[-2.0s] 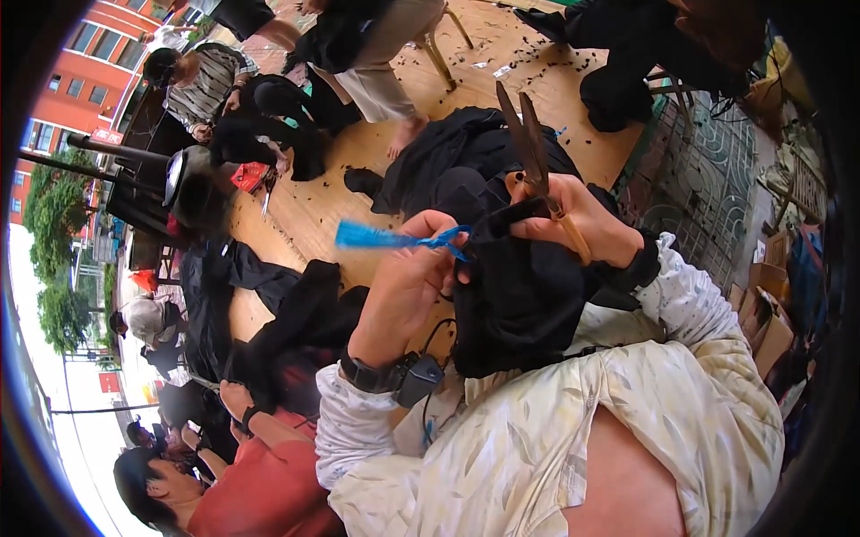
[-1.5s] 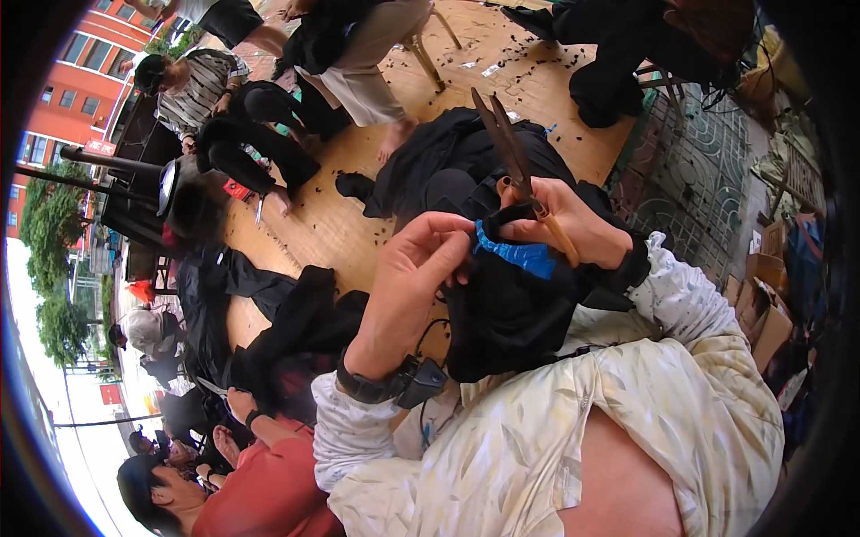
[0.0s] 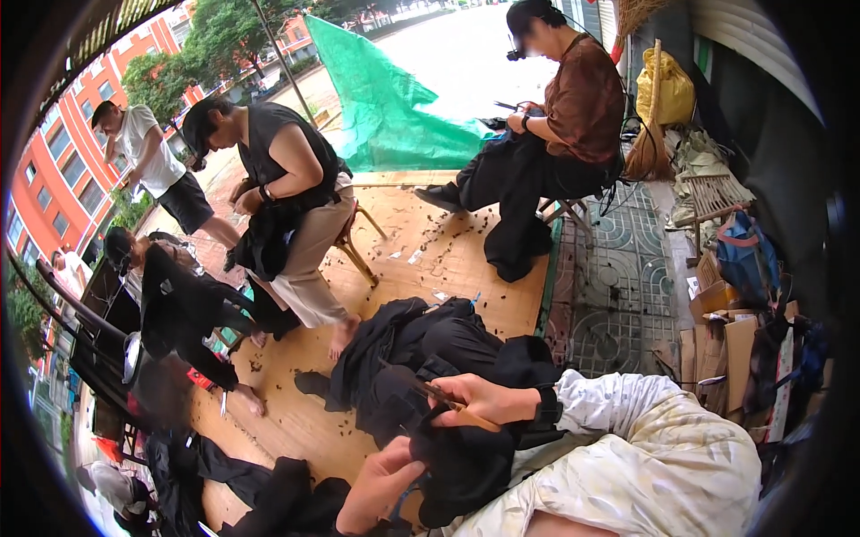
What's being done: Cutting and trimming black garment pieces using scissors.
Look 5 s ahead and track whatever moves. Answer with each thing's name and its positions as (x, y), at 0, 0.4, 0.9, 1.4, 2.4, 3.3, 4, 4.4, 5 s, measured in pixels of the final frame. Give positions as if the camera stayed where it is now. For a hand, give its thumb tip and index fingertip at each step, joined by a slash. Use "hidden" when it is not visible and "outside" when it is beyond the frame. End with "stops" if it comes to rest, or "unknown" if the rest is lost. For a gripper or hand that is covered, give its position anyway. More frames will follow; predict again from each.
large orange-handled scissors: (446, 401) (440, 400) (453, 414) (428, 459) (437, 374) (495, 364) (468, 386) (474, 388) (468, 376)
black garment with blue tag: (464, 463) (460, 461) (464, 471) (467, 489) (433, 497) (473, 452) (479, 453) (480, 454) (470, 449)
left hand: (420, 464)/(431, 459) (396, 433)/(398, 417) (430, 461)/(431, 457) (429, 484)/(433, 461) (381, 452)/(362, 441) (449, 427)/(450, 418) (468, 436)/(472, 427) (468, 431)/(458, 418) (462, 421)/(453, 411)
right hand: (436, 428)/(434, 412) (434, 427)/(435, 410) (443, 436)/(444, 417) (438, 461)/(427, 447) (429, 429)/(408, 406) (482, 399)/(486, 391) (472, 418)/(473, 408) (474, 415)/(469, 403) (461, 401)/(461, 393)

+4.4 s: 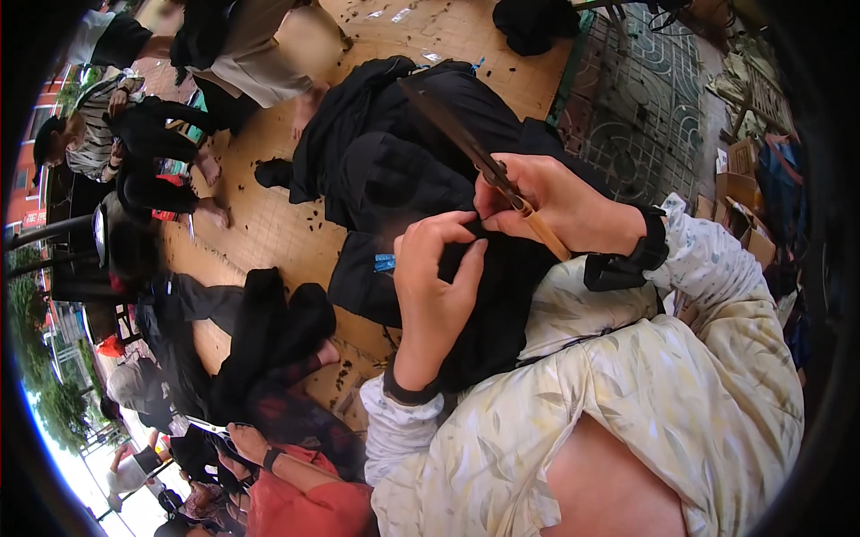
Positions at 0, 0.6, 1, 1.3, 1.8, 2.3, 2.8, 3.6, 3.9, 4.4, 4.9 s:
large orange-handled scissors: (500, 181) (499, 161) (534, 135) (555, 202) (533, 226) (528, 229) (538, 227) (543, 224) (536, 223) (543, 225) (544, 226)
left hand: (481, 250)/(469, 230) (476, 235)/(463, 217) (482, 253)/(464, 240) (481, 253)/(465, 232) (479, 252)/(464, 232) (482, 253)/(469, 234) (493, 255)/(478, 239) (490, 259)/(482, 241) (491, 259)/(484, 241) (498, 259)/(489, 244) (502, 260)/(493, 246)
right hand: (495, 229)/(490, 207) (483, 205)/(483, 191) (524, 202)/(516, 190) (567, 270)/(573, 212) (549, 287)/(557, 210) (542, 290)/(565, 225) (552, 288)/(580, 222) (556, 276)/(571, 209) (558, 280)/(557, 200) (567, 288)/(563, 204) (573, 272)/(572, 212)

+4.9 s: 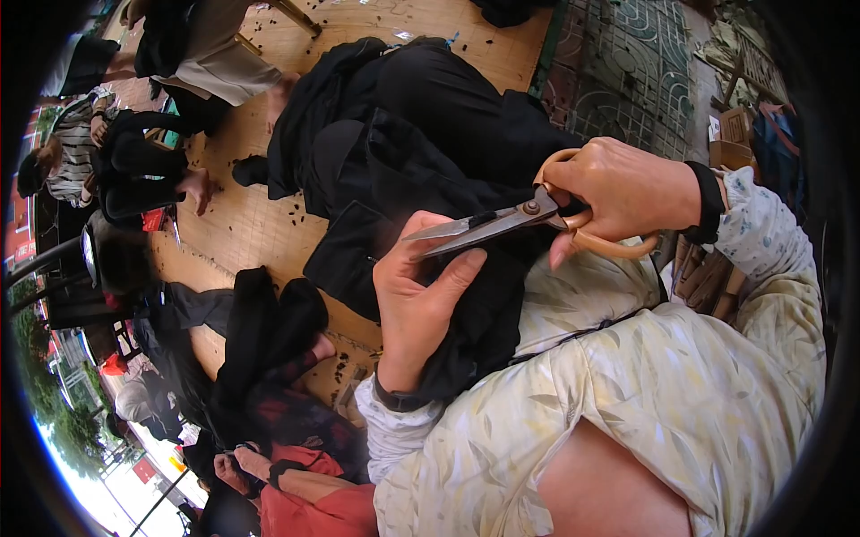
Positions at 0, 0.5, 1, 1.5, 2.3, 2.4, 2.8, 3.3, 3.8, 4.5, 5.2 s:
large orange-handled scissors: (531, 209) (541, 205) (600, 101) (571, 178) (520, 236) (528, 237) (512, 237) (514, 239) (514, 233) (559, 148) (493, 97)
black garment with blue tag: (486, 289) (487, 283) (490, 269) (487, 264) (480, 298) (480, 299) (483, 302) (481, 302) (483, 300) (455, 254) (445, 248)
left hand: (484, 253)/(473, 237) (481, 254)/(468, 234) (480, 265)/(472, 238) (463, 259)/(459, 232) (457, 252)/(435, 232) (460, 253)/(440, 236) (461, 254)/(438, 233) (463, 251)/(441, 234) (461, 250)/(444, 237) (375, 232)/(370, 225) (357, 226)/(352, 220)
right hand: (564, 259)/(561, 193) (556, 267)/(577, 224) (597, 94)/(603, 149) (578, 225)/(594, 184) (536, 298)/(551, 213) (542, 296)/(557, 213) (528, 294)/(548, 213) (530, 303)/(549, 218) (533, 291)/(551, 227) (555, 144)/(572, 168) (490, 101)/(498, 108)

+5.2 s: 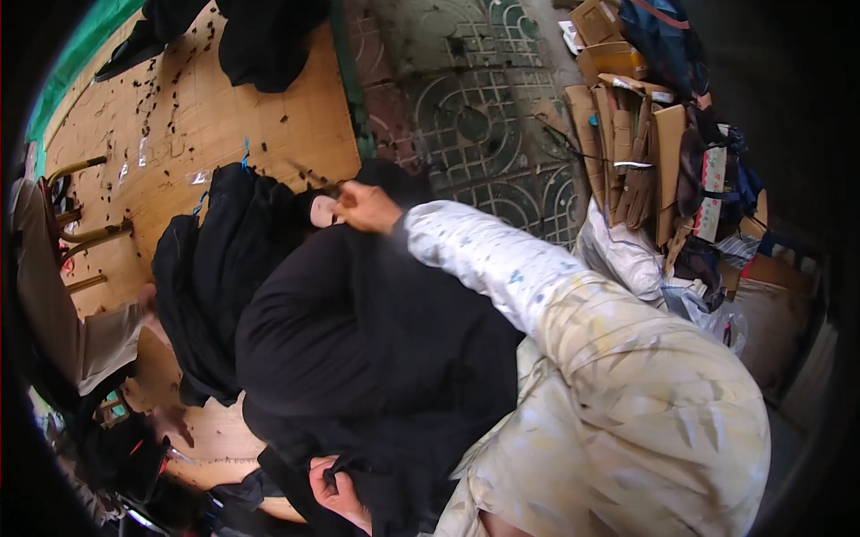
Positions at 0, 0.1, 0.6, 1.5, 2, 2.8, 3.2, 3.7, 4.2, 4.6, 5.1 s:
large orange-handled scissors: (332, 191) (372, 193) (434, 224) (322, 174) (320, 165) stops
black garment with blue tag: (410, 423) (414, 424) (423, 431) (415, 443) (410, 424) (390, 432) (375, 449) (368, 427) (407, 513) (442, 513) outside
left hand: (343, 467)/(334, 461) (348, 464)/(339, 458) (346, 470)/(341, 467) (349, 479)/(344, 470) (353, 471)/(347, 460) (354, 454)/(343, 443) (343, 456)/(335, 444) (334, 443)/(329, 432) (371, 530)/(357, 534) (416, 532)/outside unknown
right hand: (333, 206)/(344, 200) (374, 209)/(388, 202) (428, 233)/(435, 243) (338, 170)/(330, 158) (392, 199)/(399, 192) (400, 235)/(394, 241) (341, 94)/(340, 99) (235, 135)/(243, 135) (218, 202)/(215, 191) (251, 266)/(238, 238) outside

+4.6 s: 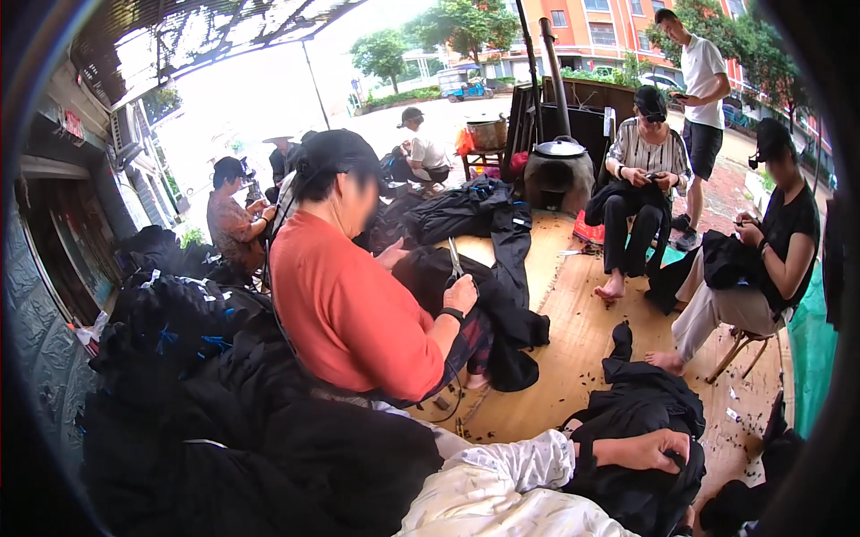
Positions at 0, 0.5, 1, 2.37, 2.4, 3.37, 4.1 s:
black garment with blue tag: (645, 490) (668, 483) (675, 479) (678, 467) (679, 467) (682, 456) (679, 454)
small thread snips: hidden hidden hidden (724, 458) (722, 454) (708, 453) (702, 446)
left hand: (671, 476)/(678, 468) (733, 437)/(740, 426) (746, 427)/(753, 413) (684, 438)/(692, 419) (683, 440)/(691, 419) (684, 431)/(681, 415) (681, 431)/(680, 416)
right hand: (719, 482)/(726, 482) (732, 494)/(750, 484) (731, 430)/(752, 408) (725, 446)/(708, 453) (727, 441)/(709, 447) (697, 448)/(701, 442) (692, 438)/(696, 437)

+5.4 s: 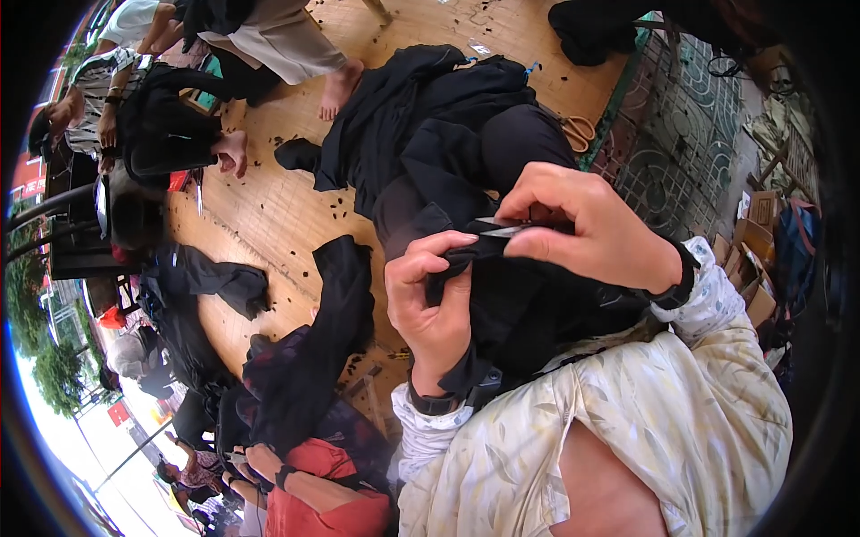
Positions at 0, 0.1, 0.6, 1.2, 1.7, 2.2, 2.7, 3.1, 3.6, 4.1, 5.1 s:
black garment with blue tag: (511, 302) (512, 303) (518, 304) (517, 302) (516, 304) (519, 308) (531, 304) (532, 290) (502, 264) (486, 245) (435, 296)
small thread snips: (519, 228) (519, 238) (513, 241) (511, 240) (513, 244) (514, 245) (514, 218) (503, 189) (514, 155) (523, 119) (492, 165)
left hand: (469, 256)/(440, 263) (470, 256)/(442, 263) (477, 257)/(452, 259) (479, 256)/(454, 261) (477, 262)/(465, 266) (479, 266)/(473, 264) (490, 257)/(483, 252) (485, 211)/(463, 206) (470, 209)/(463, 195) (400, 160)/(413, 164) (296, 307)/(318, 272)
right hand: (514, 242)/(510, 218) (512, 265)/(509, 228) (511, 264)/(507, 235) (509, 254)/(512, 235) (510, 264)/(516, 235) (514, 262)/(520, 240) (513, 223)/(524, 222) (508, 218)/(479, 194) (511, 184)/(499, 171) (505, 137)/(507, 133) (480, 204)/(466, 167)

